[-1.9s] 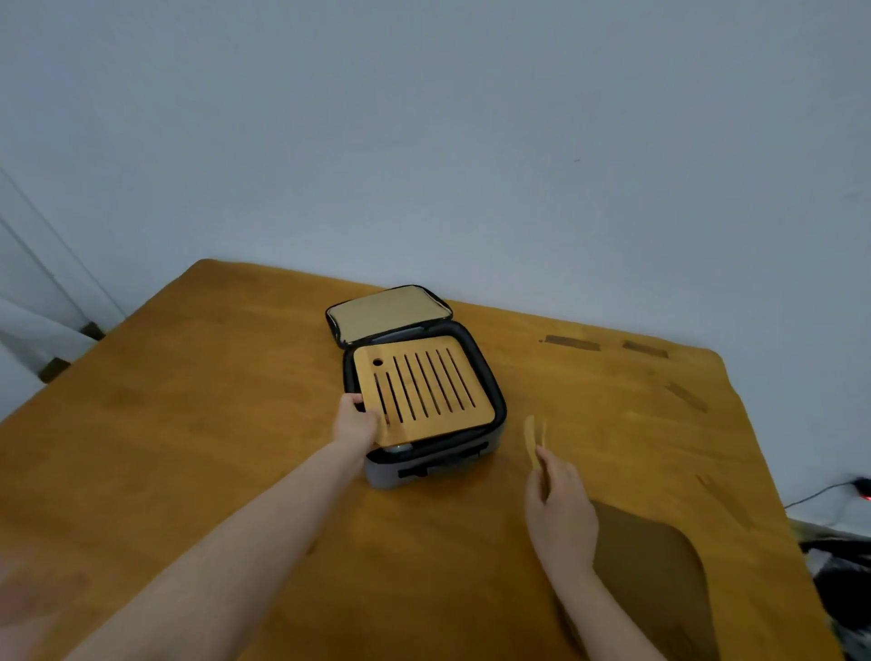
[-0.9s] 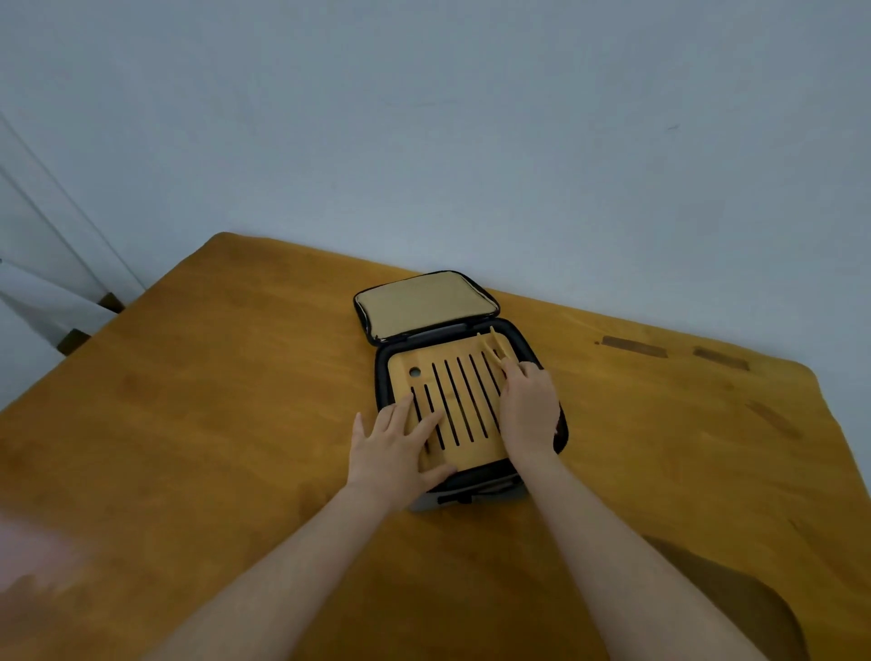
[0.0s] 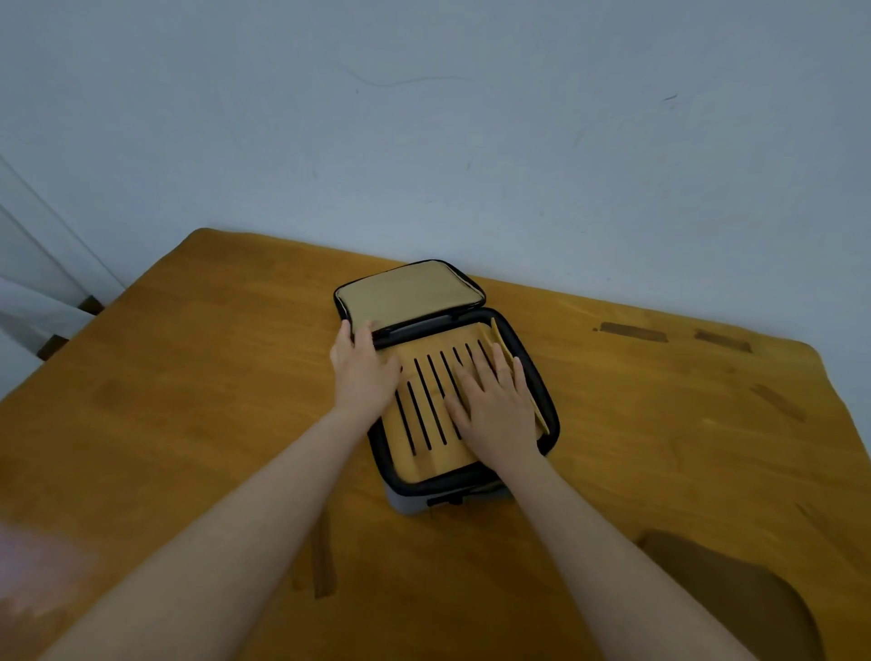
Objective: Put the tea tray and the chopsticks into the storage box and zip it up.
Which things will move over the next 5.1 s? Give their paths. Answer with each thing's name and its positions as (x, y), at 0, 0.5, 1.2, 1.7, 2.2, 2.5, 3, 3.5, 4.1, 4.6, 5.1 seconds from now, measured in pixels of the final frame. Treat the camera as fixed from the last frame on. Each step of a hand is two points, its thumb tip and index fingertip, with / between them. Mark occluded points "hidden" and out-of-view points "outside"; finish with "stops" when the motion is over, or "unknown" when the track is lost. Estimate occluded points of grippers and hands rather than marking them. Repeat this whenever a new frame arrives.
left hand: (393, 354)/(370, 318) (361, 308)/(335, 299) (371, 345)/(369, 339) (356, 371)/(374, 354) (350, 390)/(379, 369) (352, 392)/(376, 364) (354, 346)/(377, 337) (336, 341)/(340, 351) (340, 414)/(333, 424) (359, 480)/(350, 492) (363, 482)/(361, 494)
right hand: (450, 391)/(460, 361) (451, 394)/(458, 355) (471, 396)/(479, 368) (562, 406)/(559, 371) (570, 358)/(553, 360) (472, 404)/(480, 372) (413, 428)/(433, 381) stops

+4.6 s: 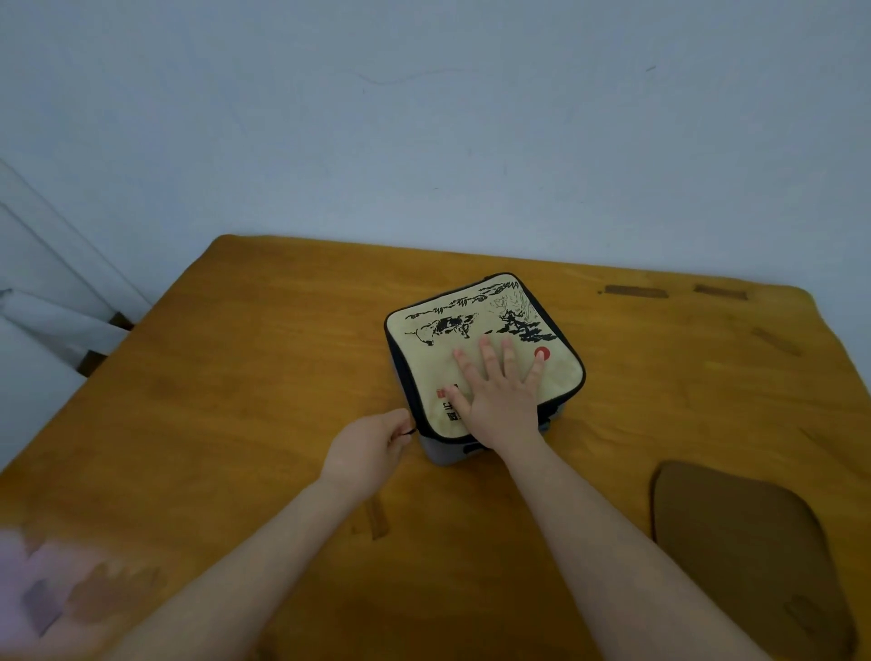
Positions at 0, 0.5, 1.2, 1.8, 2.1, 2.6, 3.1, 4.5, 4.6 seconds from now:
left hand: (403, 432)/(396, 441) (407, 433)/(407, 442) (366, 327)/(360, 339) (376, 325)/(375, 303) (402, 383)/(398, 342) (441, 405)/(443, 362) (370, 259)/(368, 278) (588, 467)/(596, 425) (628, 498)/(629, 456)
right hand: (447, 381)/(459, 341) (447, 380)/(461, 340) (448, 380)/(460, 340) (448, 381)/(460, 342) (454, 381)/(464, 345) (565, 393)/(588, 359) (573, 402)/(593, 362) (644, 451)/(665, 411) (673, 474)/(688, 433)

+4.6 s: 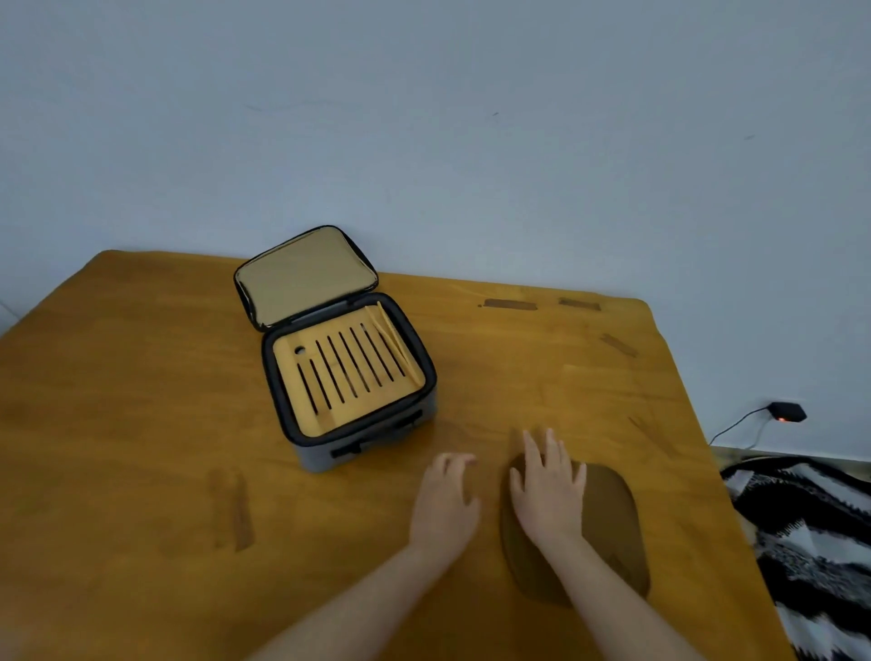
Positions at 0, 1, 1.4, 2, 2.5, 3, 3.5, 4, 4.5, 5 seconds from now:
brown tea towel: (585, 532) (538, 505) (465, 427) (335, 366) (338, 368) (340, 367) (326, 367) hidden hidden hidden
left hand: (473, 487)/(475, 449) (492, 500)/(489, 459) (418, 437)/(413, 390) (301, 387)/(279, 348) (267, 348)/(252, 341) (263, 314)/(241, 310) (257, 313)/(251, 309) (250, 359)/(272, 348) (250, 330)/(282, 318) (268, 331)/(278, 333)
right hand: (515, 463)/(531, 426) (589, 482)/(575, 460) (524, 396)/(515, 379) (384, 331)/(366, 319) (302, 367)/(314, 341) (293, 377)/(307, 340) (361, 331)/(383, 306) (413, 329)/(415, 320) (331, 392)/(349, 358) (332, 389)/(347, 352)

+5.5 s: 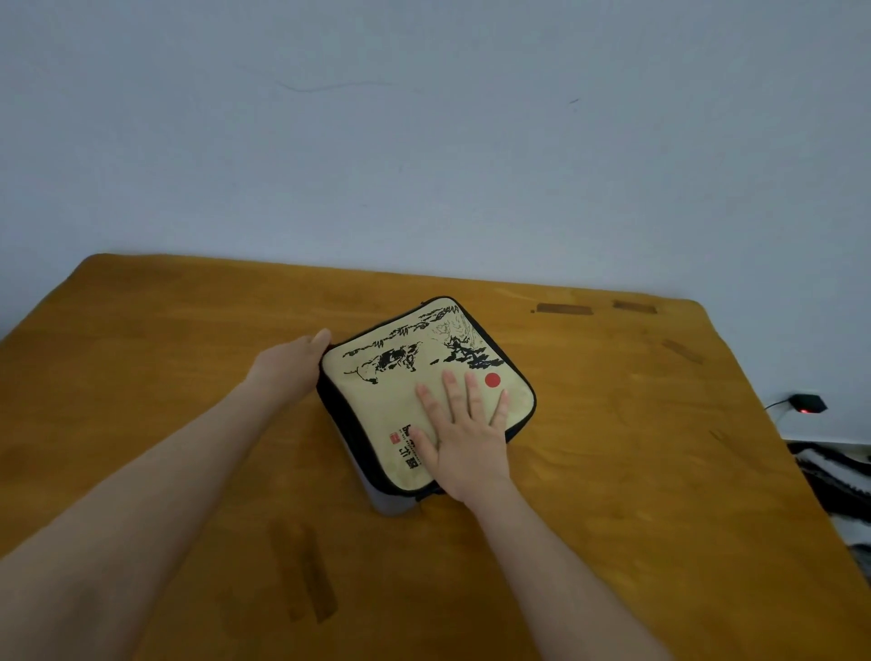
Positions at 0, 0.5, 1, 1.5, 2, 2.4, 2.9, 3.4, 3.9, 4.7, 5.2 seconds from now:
left hand: (312, 357)/(317, 357) (316, 345)/(346, 342) (320, 342)/(315, 353) (285, 396)/(297, 394) (316, 443)/(325, 439) (349, 485)/(350, 489) (350, 498)/(343, 509) (335, 472)/(352, 480) (347, 444)/(347, 463) (376, 423)/(369, 356) (507, 390)/(470, 346)
right hand: (413, 422)/(423, 378) (413, 423)/(423, 377) (413, 423)/(423, 379) (414, 427)/(420, 382) (415, 425)/(422, 379) (414, 423)/(423, 377) (379, 519)/(361, 499) (377, 536)/(378, 530) (391, 532)/(397, 543) (527, 443)/(549, 454) (533, 410)/(554, 419)

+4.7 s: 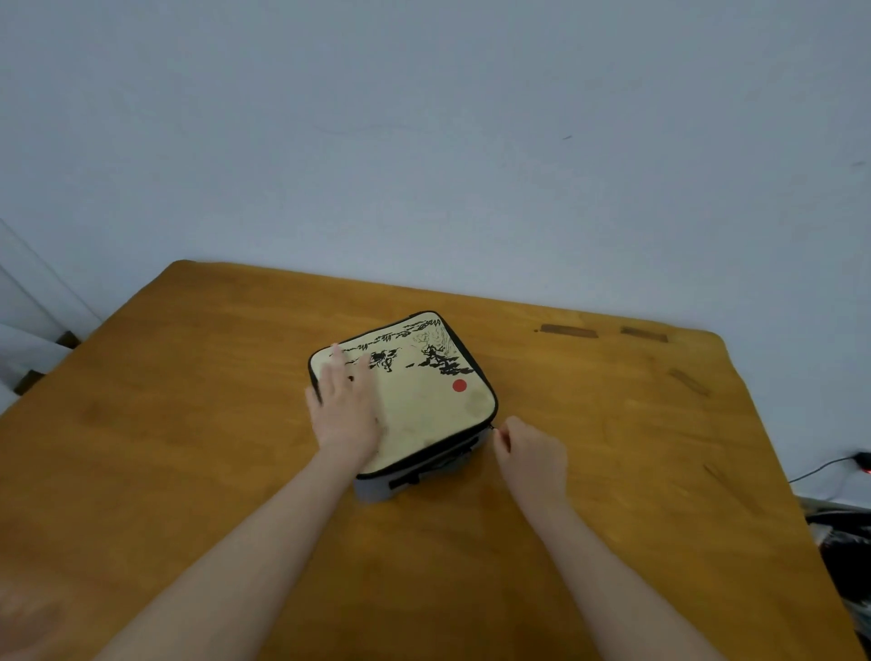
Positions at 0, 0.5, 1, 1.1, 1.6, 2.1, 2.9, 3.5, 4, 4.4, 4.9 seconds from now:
gray zippered storage box with printed beige lid: (401, 402) (400, 397) (400, 401) (401, 401) (407, 405) (407, 399) (396, 394) (298, 347) (201, 325) (177, 282) (176, 266)
left hand: (358, 409)/(358, 352) (479, 394)/(453, 353) (477, 393)/(453, 351) (478, 392)/(453, 351) (478, 392)/(453, 351) (475, 396)/(454, 354) (369, 445)/(333, 403) (252, 386)/(237, 346) (140, 352)/(143, 331) (118, 301)/(115, 292) (123, 284)/(120, 275)
right hand: (496, 446)/(507, 455) (508, 418)/(522, 426) (475, 343)/(485, 354) (467, 328)/(476, 338) (425, 302)/(430, 306) (451, 339)/(449, 364) (470, 396)/(456, 395) (334, 368)/(344, 343) (214, 363)/(240, 330) (204, 318)/(209, 289) (206, 311)/(195, 263)

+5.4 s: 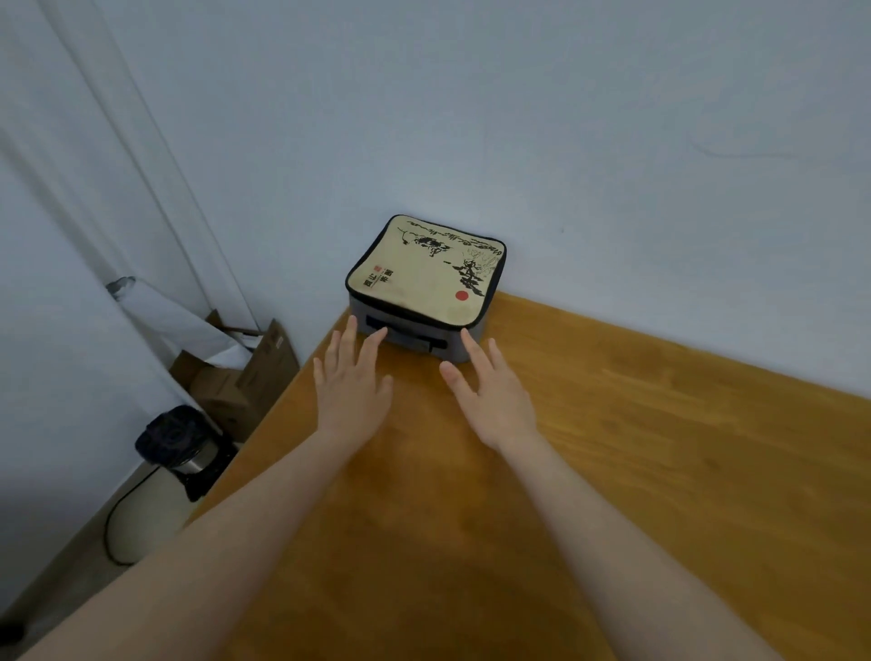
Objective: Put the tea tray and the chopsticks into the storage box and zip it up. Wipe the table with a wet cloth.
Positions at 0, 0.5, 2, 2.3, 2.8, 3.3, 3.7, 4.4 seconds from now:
left hand: (386, 372)/(381, 326) (350, 532)/(319, 461) outside outside outside outside outside outside
right hand: (443, 363)/(462, 329) (476, 550)/(494, 458) outside outside outside outside outside outside

